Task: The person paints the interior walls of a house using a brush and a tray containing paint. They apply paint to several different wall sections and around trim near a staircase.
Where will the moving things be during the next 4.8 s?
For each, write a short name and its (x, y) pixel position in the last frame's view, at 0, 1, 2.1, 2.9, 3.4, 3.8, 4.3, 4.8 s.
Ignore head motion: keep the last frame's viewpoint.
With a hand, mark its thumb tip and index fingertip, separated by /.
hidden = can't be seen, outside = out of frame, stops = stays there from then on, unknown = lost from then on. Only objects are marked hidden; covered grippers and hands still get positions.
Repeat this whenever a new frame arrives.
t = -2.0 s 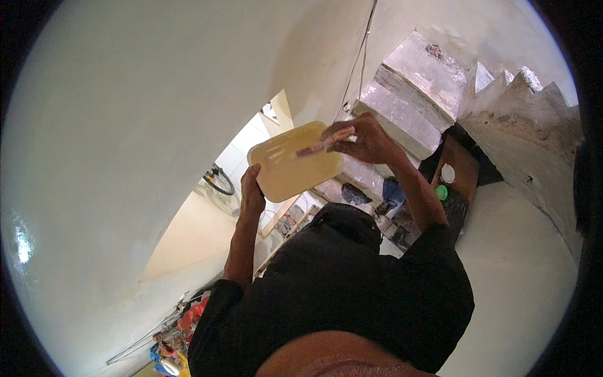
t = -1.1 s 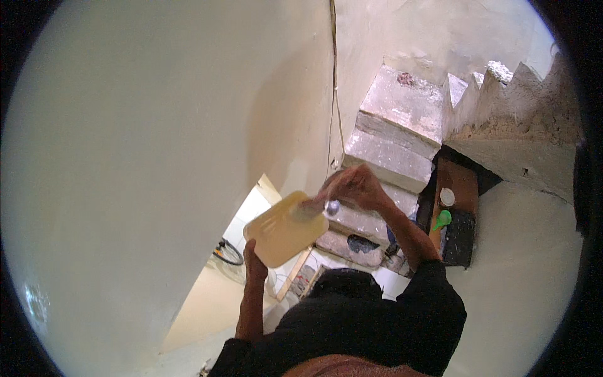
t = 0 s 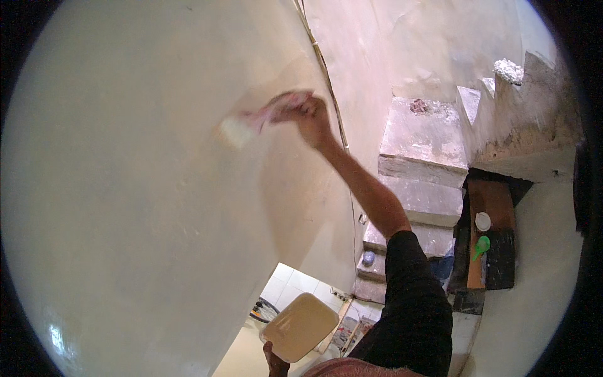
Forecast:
beige plastic paint tray: (301, 327) (303, 322) (300, 329) (289, 356) outside (271, 370) (288, 347) (288, 341)
paint-stained flat paintbrush: (261, 116) (284, 76) (336, 59) (248, 333) (251, 332) (293, 298) (271, 362) (272, 370)
left hand: (268, 344)/(279, 332) (273, 337)/(283, 327) (273, 346)/(282, 335) (264, 375)/(272, 361) outside outside/(257, 375) (261, 361)/(271, 350) (260, 358)/(270, 346)
right hand: (281, 110)/(280, 107) (302, 70)/(299, 68) (338, 53)/(339, 56) (262, 334)/(257, 331) (261, 331)/(257, 330) (312, 301)/(307, 298) (284, 366)/(273, 358) (286, 373)/(277, 370)

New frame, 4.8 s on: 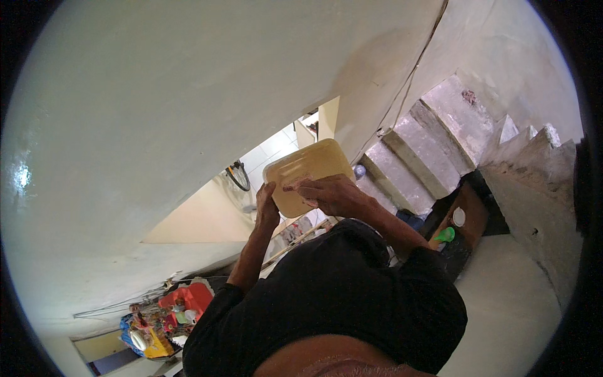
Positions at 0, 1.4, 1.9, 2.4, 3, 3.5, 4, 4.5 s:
beige plastic paint tray: (308, 176) (311, 178) (315, 168) (324, 179) (325, 167) (334, 166) (338, 156) (344, 161)
paint-stained flat paintbrush: (297, 190) (331, 165) (331, 195) (350, 157) (348, 189) (370, 142) (381, 155) (385, 144)
left hand: (270, 184)/(282, 177) (275, 179)/(290, 175) (280, 169)/(292, 166) (284, 176)/(295, 173) (290, 164)/(303, 163) (298, 160)/(308, 157) (306, 149)/(319, 149) (311, 152)/(321, 152)
right hand: (310, 200)/(304, 191) (343, 179)/(333, 163) (340, 202)/(335, 191) (356, 168)/(356, 153) (355, 194)/(352, 186) (377, 151)/(375, 139) (387, 164)/(385, 154) (393, 150)/(391, 141)

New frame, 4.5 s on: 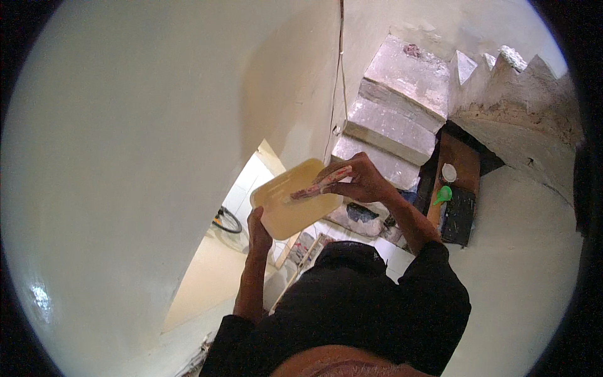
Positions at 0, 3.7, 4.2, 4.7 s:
beige plastic paint tray: (296, 199) hidden (269, 219) (269, 227)
paint-stained flat paintbrush: (316, 188) outside outside (266, 225)
right hand: (326, 190)/(322, 181) outside outside (274, 234)/(268, 221)

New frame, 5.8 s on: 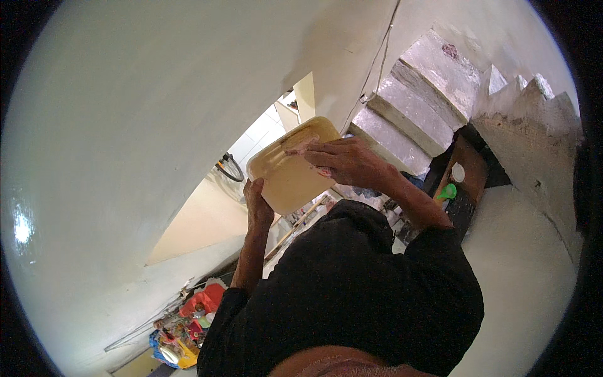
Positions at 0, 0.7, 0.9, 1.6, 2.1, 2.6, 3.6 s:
beige plastic paint tray: (294, 166) (299, 165) (301, 165) (305, 160) (315, 163) (309, 149) (319, 138)
paint-stained flat paintbrush: (304, 154) (307, 168) (318, 148) (340, 174) (343, 127) (350, 156) (369, 135)
left hand: (259, 178)/(270, 168) (262, 178)/(275, 165) (267, 176)/(278, 164) (265, 169)/(277, 163) (275, 168)/(287, 162) (272, 156)/(284, 152) (280, 142)/(292, 140)
right hand: (319, 170)/(305, 157) (322, 182)/(311, 167) (329, 161)/(321, 147) (355, 180)/(343, 166) (354, 134)/(350, 121) (359, 161)/(353, 151) (376, 143)/(372, 130)

